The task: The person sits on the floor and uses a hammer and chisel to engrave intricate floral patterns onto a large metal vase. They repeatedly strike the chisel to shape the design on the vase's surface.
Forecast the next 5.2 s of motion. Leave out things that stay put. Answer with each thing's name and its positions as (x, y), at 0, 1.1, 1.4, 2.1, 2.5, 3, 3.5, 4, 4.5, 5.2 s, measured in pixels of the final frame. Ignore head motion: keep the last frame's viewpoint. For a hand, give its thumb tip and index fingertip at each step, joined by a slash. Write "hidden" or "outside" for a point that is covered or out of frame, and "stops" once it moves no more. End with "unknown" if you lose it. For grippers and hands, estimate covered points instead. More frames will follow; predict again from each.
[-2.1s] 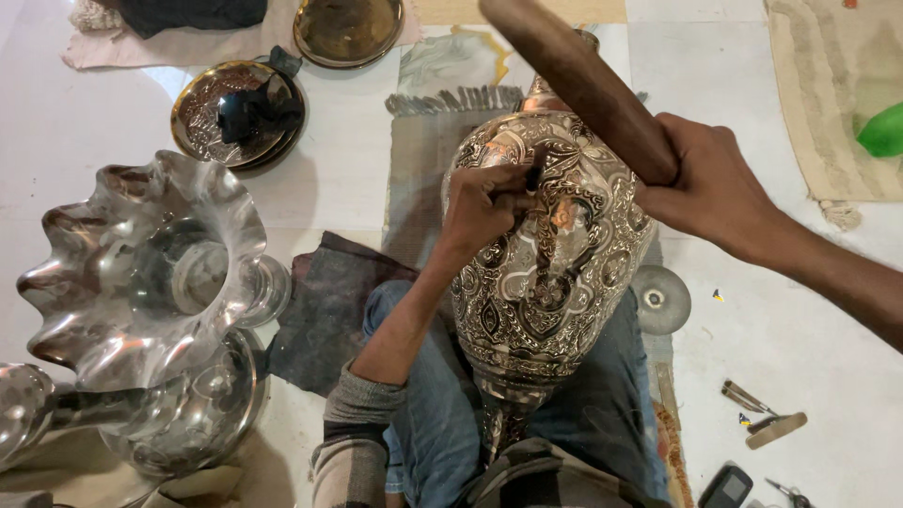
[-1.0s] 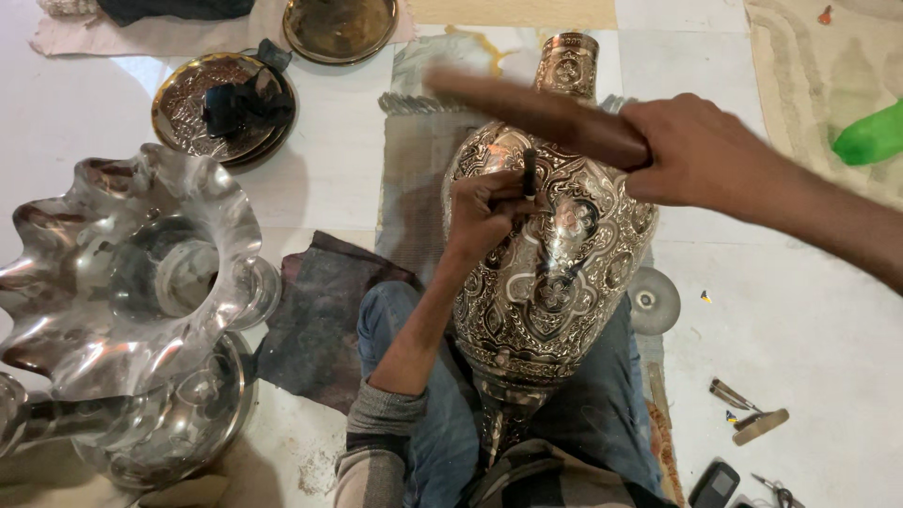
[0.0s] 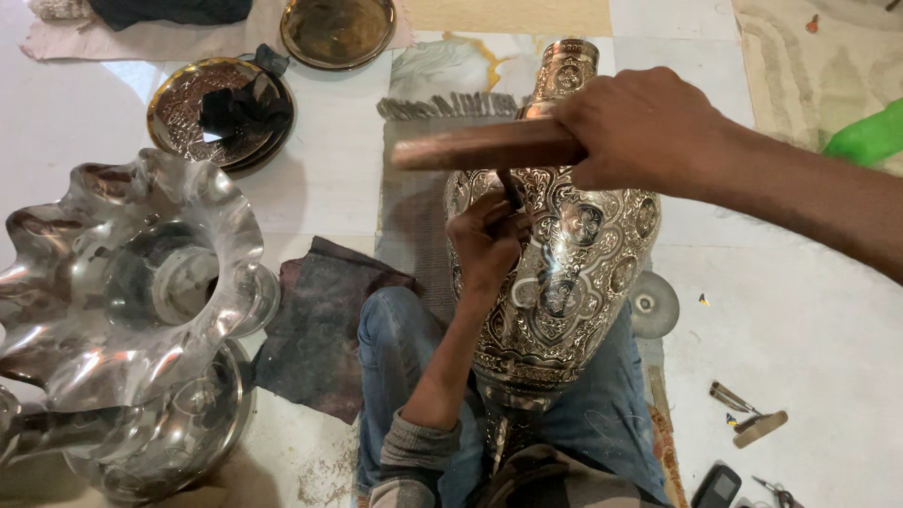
wooden mallet stick: (494, 145) (460, 178) (447, 187) (449, 200) (448, 205) (469, 217) (493, 215) (707, 174) (653, 124) (591, 163)
small dark metal chisel: (511, 192) (496, 212) (497, 218) (505, 224) (507, 228) (516, 234) (527, 233) (544, 199) (550, 196) (551, 198)
left hand: (518, 214)/(519, 189) (519, 225)/(509, 214) (520, 226)/(516, 216) (528, 230)/(524, 216) (530, 233)/(530, 224) (523, 241)/(526, 229) (538, 234)/(531, 221) (545, 217)/(555, 197) (546, 214)/(562, 183) (549, 212)/(551, 181)
right hand: (596, 175)/(583, 142) (545, 184)/(547, 163) (547, 165)/(546, 144) (555, 185)/(560, 178) (549, 182)/(555, 174) (564, 203)/(571, 197) (590, 182)/(602, 209) (671, 284)/(679, 267) (712, 247)/(725, 208) (699, 227)/(694, 187)

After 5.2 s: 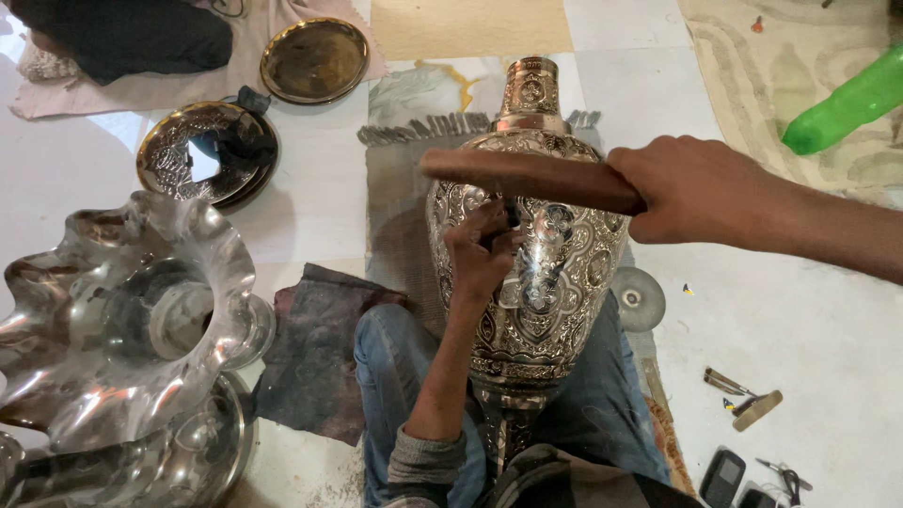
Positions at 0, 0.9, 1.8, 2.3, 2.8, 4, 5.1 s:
wooden mallet stick: (536, 178) (476, 171) (490, 190) (465, 187) (492, 199) (504, 216) (517, 199)
small dark metal chisel: (511, 212) (504, 220) (502, 226) (506, 231) (511, 237) (517, 247) (529, 241)
left hand: (511, 225)/(508, 196) (506, 236)/(508, 213) (514, 240)/(509, 221) (517, 243)/(512, 227) (523, 252)/(518, 230) (528, 251)/(523, 236) (540, 248)/(541, 233)
right hand: (638, 226)/(629, 191) (587, 221)/(578, 176) (603, 226)/(574, 178) (588, 235)/(560, 172) (606, 233)/(566, 161) (609, 237)/(577, 197) (643, 252)/(628, 213)

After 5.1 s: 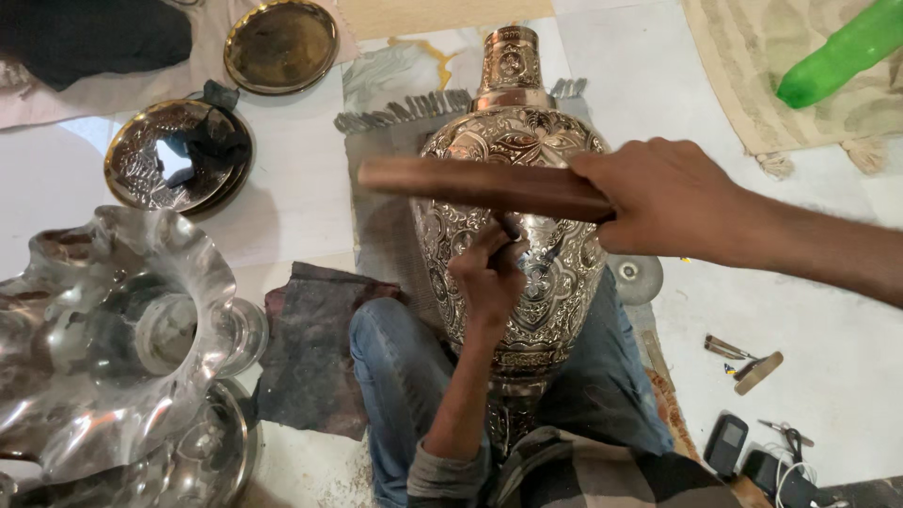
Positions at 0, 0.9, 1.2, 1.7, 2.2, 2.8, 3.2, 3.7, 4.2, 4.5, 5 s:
wooden mallet stick: (490, 186) (682, 249) (627, 251) (677, 237) (627, 216) (627, 180) (600, 178) (557, 206) (658, 291) (609, 301) (647, 272)
small dark metal chisel: (506, 227) (568, 254) (568, 258) (560, 249) (554, 249) (538, 239) (536, 239) (524, 237) (550, 272) (551, 283) (551, 281)
left hand: (519, 234)/(519, 219) (534, 262)/(569, 253) (528, 265)/(564, 260) (518, 260)/(556, 246) (517, 261)/(554, 244) (501, 259)/(541, 233) (506, 256)/(532, 234) (491, 258)/(520, 232) (510, 275)/(545, 268) (513, 276)/(550, 276) (510, 276)/(549, 277)
right hand: (622, 232)/(605, 192) (635, 328)/(649, 317) (623, 340)/(636, 328) (629, 317)/(644, 303) (635, 307)/(642, 287) (623, 287)/(629, 262) (624, 274)/(631, 249) (618, 279)/(627, 248) (610, 351)/(627, 337) (599, 360)/(619, 354) (603, 340)/(618, 329)

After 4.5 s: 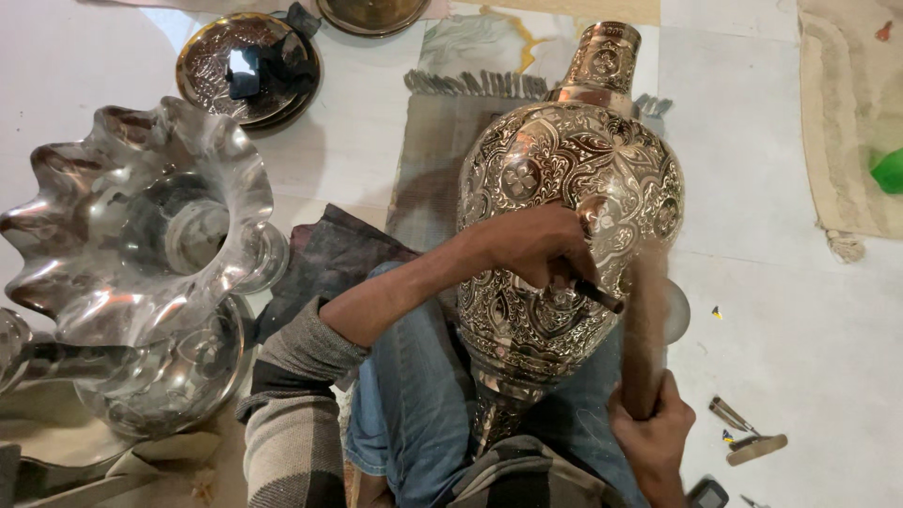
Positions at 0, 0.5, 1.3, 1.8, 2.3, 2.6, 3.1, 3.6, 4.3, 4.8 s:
wooden mallet stick: (645, 332) (700, 314) (685, 313) (619, 288) (681, 289) (621, 279) (660, 281) (603, 250) (589, 215) (550, 192)
small dark metal chisel: (597, 295) (598, 294) (587, 289) (575, 282) (578, 280) (571, 279) (571, 268) (554, 259) (541, 247) (524, 242)
left hand: (558, 277)/(598, 288) (555, 276)/(597, 289) (546, 281)/(593, 286) (536, 275)/(588, 283) (531, 278)/(584, 273) (521, 270)/(578, 270) (533, 274)/(569, 259) (531, 272)/(557, 249) (512, 260)/(541, 241) (505, 264)/(528, 240)
right hand: (616, 388)/(639, 388) (630, 369)/(649, 363) (625, 363)/(647, 353) (614, 367)/(634, 351) (634, 351)/(652, 338) (627, 365)/(645, 350) (640, 342)/(662, 336) (653, 347)/(670, 323) (652, 309)/(666, 276) (644, 273)/(651, 238)

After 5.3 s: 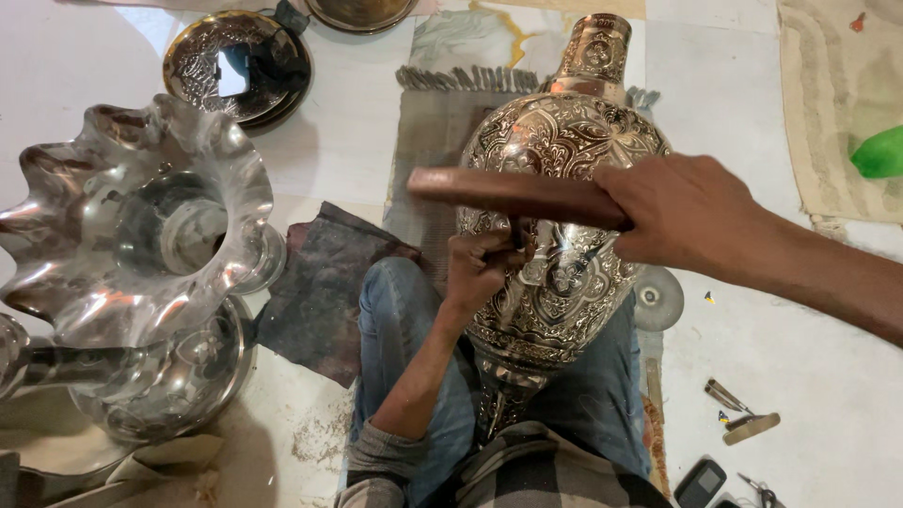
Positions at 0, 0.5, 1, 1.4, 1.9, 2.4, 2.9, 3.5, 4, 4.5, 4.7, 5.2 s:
wooden mallet stick: (522, 196) (489, 169) (473, 191) (456, 194) (487, 160) (640, 371) (733, 359) (633, 306) (688, 322) (667, 325) (691, 354) (631, 322)
small dark metal chisel: (515, 233) (507, 237) (501, 236) (499, 243) (460, 235) (577, 265) (590, 282) (585, 291) (593, 296) (590, 305) (588, 309) (583, 308)
left hand: (510, 252)/(526, 235) (508, 253)/(517, 238) (507, 257)/(515, 239) (511, 259)/(515, 243) (495, 254)/(482, 231) (543, 269)/(580, 256) (540, 281)/(592, 271) (549, 282)/(592, 291) (549, 285)/(590, 292) (554, 288)/(585, 299) (545, 283)/(590, 301) (550, 276)/(585, 301)
right hand: (629, 248)/(618, 204) (590, 232)/(591, 196) (580, 227)/(569, 190) (557, 233)/(541, 185) (582, 259)/(577, 221) (598, 432)/(614, 414) (628, 392)/(644, 390) (621, 367)/(636, 363) (620, 367)/(636, 364) (618, 358)/(632, 362) (613, 359)/(626, 361) (603, 358)/(620, 360)

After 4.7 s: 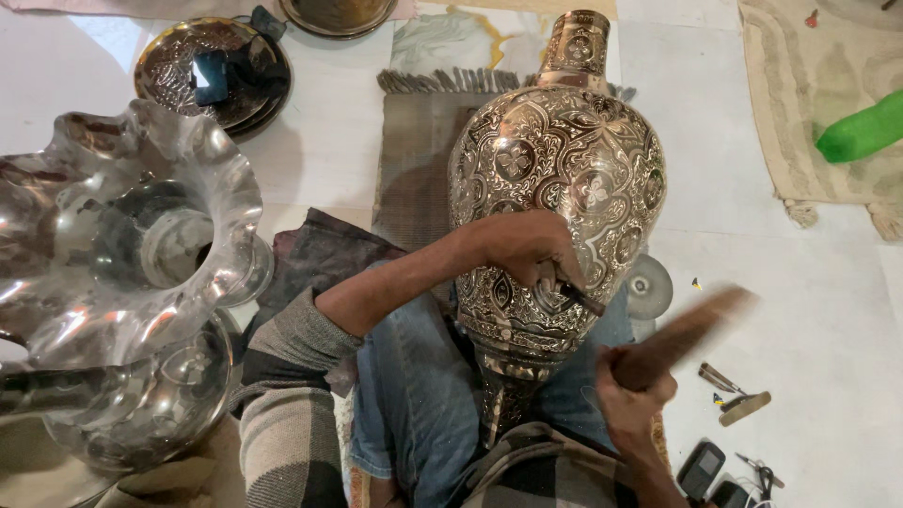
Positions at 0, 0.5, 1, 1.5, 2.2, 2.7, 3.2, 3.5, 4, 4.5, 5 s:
wooden mallet stick: (681, 339) (623, 311) (642, 320) (628, 379) (657, 297) (608, 279) (607, 206) (576, 229) (567, 195) (549, 224) (533, 220)
small dark metal chisel: (581, 299) (576, 299) (576, 301) (568, 316) (528, 233) (549, 246) (552, 247) (546, 253) (543, 252) (534, 257) (536, 260)
left hand: (538, 277)/(583, 291) (542, 270)/(579, 292) (540, 281)/(581, 297) (553, 300)/(569, 301) (539, 259)/(544, 230) (519, 260)/(553, 235) (527, 260)/(552, 229) (522, 263)/(549, 233) (529, 263)/(540, 237) (529, 264)/(539, 240) (531, 268)/(538, 250)
right hand: (607, 349)/(620, 350) (597, 348)/(613, 349) (597, 347)/(613, 350) (599, 349)/(608, 353) (581, 361)/(599, 347) (613, 363)/(631, 326) (664, 298)/(671, 261) (661, 304)/(662, 264) (649, 291)/(646, 246) (645, 294)/(641, 248) (638, 288)/(638, 237)

